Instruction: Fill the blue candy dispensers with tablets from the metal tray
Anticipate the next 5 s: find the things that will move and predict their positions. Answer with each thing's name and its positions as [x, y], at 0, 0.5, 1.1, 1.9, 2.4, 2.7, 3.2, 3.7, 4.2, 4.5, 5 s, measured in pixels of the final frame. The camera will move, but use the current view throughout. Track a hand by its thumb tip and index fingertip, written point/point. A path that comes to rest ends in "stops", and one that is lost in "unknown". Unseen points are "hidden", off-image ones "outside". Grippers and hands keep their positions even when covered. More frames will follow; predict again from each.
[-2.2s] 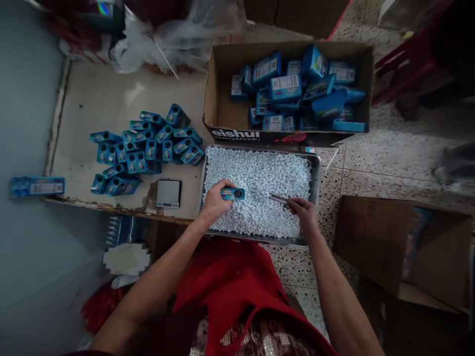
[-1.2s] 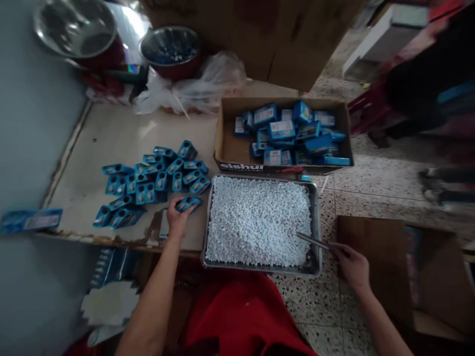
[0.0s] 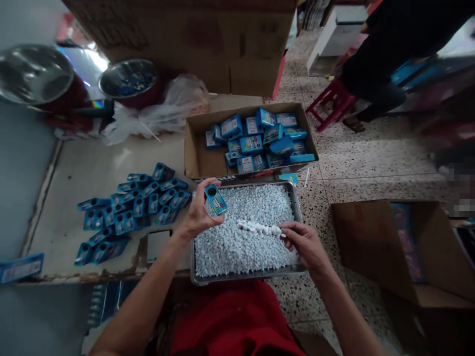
narrow metal scoop: [263, 229] [261, 220] [257, 220] [262, 227] [250, 231] [247, 230] [289, 235] [250, 232] [243, 231] [241, 237] [264, 224]
blue candy dispenser: [215, 200] [223, 219] [230, 223] [224, 228] [214, 230] [222, 232] [217, 226] [206, 232] [220, 229] [220, 228] [221, 225]
left hand: [226, 215]/[214, 180] [231, 230]/[228, 204] [227, 229]/[235, 216] [224, 234]/[225, 223] [211, 237]/[215, 226] [220, 239]/[223, 227] [218, 234]/[218, 221] [207, 240]/[207, 228] [219, 237]/[223, 226] [216, 236]/[220, 225] [222, 234]/[222, 222]
right hand: [281, 230]/[279, 229] [276, 222]/[277, 220] [268, 217]/[268, 218] [263, 227]/[262, 227] [261, 229]/[259, 227] [259, 228]/[257, 227] [300, 236]/[299, 235] [261, 229]/[260, 228] [256, 228]/[253, 227] [253, 238]/[247, 236] [268, 223]/[269, 223]

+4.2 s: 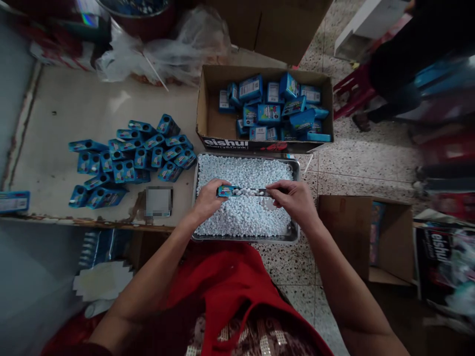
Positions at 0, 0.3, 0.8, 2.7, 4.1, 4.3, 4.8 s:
narrow metal scoop: [255, 192] [255, 194] [266, 195] [281, 215] [272, 204] [269, 199] [258, 191]
blue candy dispenser: [226, 191] [227, 190] [228, 188] hidden [175, 159] stops
blue candy dispenser: [269, 113] [269, 113] [269, 113] [269, 113] [241, 131] [230, 173] [234, 186]
right hand: [270, 190]/[265, 189] [268, 197]/[262, 194] [270, 195]/[270, 196] [295, 220]/[294, 218] [287, 207]/[283, 209] [288, 200]/[284, 200] [269, 188]/[268, 190]

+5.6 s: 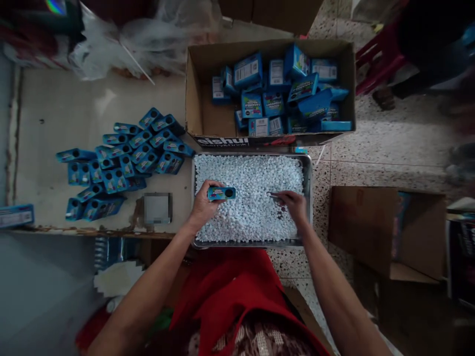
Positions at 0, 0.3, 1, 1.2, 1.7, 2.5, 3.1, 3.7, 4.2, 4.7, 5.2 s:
narrow metal scoop: [277, 196] [256, 194] [250, 200] [266, 200] [261, 203] [257, 212] [292, 206] [258, 205] [254, 198] [246, 205] [267, 200]
blue candy dispenser: [221, 194] [210, 193] [221, 195] [222, 195] [211, 199] [232, 203] [220, 200] [214, 197] [215, 196] [223, 200] [221, 197]
left hand: [226, 200]/[221, 189] [209, 200]/[208, 189] [221, 201]/[221, 191] [223, 202]/[221, 191] [215, 206]/[208, 195] [236, 210]/[233, 199] [221, 208]/[215, 196] [217, 205]/[211, 193] [215, 205]/[214, 193] [222, 207]/[221, 195] [224, 207]/[217, 193]
right hand: [281, 195]/[279, 195] [267, 194]/[266, 194] [267, 202]/[256, 200] [291, 205]/[285, 200] [261, 201]/[261, 201] [271, 214]/[261, 214] [306, 211]/[305, 209] [265, 204]/[265, 204] [273, 197]/[273, 194] [261, 205]/[254, 203] [275, 202]/[275, 202]

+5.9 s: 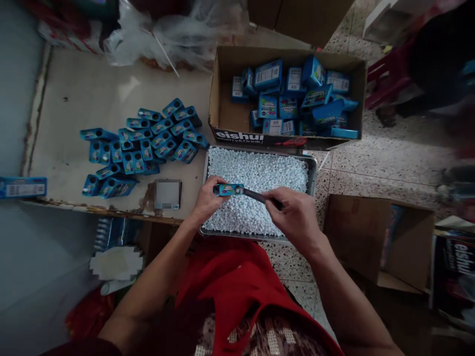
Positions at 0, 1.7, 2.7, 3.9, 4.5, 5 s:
narrow metal scoop: [256, 196] [282, 206] [261, 193] [269, 190] [265, 195] [294, 207]
blue candy dispenser: [272, 127] [278, 113] [231, 187] [223, 190] [232, 196] [224, 198]
left hand: [228, 196]/[227, 186] [291, 115]/[284, 105] [229, 181]/[229, 184] [226, 196]/[227, 181] [231, 203]/[238, 188] [222, 206]/[231, 193]
right hand: [273, 198]/[265, 195] [288, 207]/[284, 207] [272, 194]/[269, 194] [269, 187]/[267, 187] [277, 194]/[273, 194] [304, 207]/[304, 207]

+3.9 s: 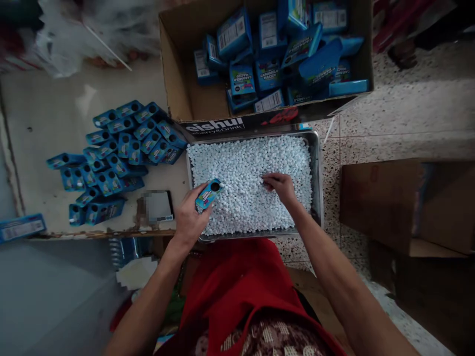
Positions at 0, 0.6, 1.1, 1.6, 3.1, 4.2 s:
narrow metal scoop: [263, 181] [249, 195] [296, 195] [256, 194] [257, 199] [295, 201]
blue candy dispenser: [209, 194] [216, 201] [209, 204] [207, 203] [217, 203] [218, 194]
left hand: [210, 201]/[208, 184] [216, 209]/[221, 190] [208, 214]/[215, 196] [202, 212]/[209, 196] [214, 212]/[221, 195] [218, 203]/[217, 189]
right hand: [263, 179]/[262, 178] [264, 191]/[260, 192] [307, 194]/[308, 193] [274, 192]/[272, 191] [278, 195]/[276, 193] [313, 208]/[312, 204]

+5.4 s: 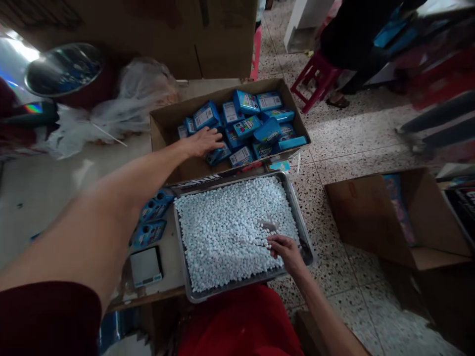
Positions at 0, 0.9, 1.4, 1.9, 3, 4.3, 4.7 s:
narrow metal scoop: [260, 242] [230, 243] [270, 236] [241, 238] [244, 223] [259, 232] [238, 237]
blue candy dispenser: [216, 150] [207, 244] [195, 246] [199, 251] [193, 246] [201, 246] [207, 244]
left hand: [215, 150]/[217, 146] [206, 248]/[207, 239] [200, 253]/[192, 241] [194, 258]/[198, 245] [194, 255]/[193, 241] [200, 255]/[200, 240] [203, 255]/[206, 240]
right hand: [268, 242]/[266, 241] [246, 239]/[239, 239] [274, 235]/[275, 234] [256, 233]/[255, 230] [245, 221]/[246, 220] [262, 232]/[264, 230] [255, 234]/[254, 230]

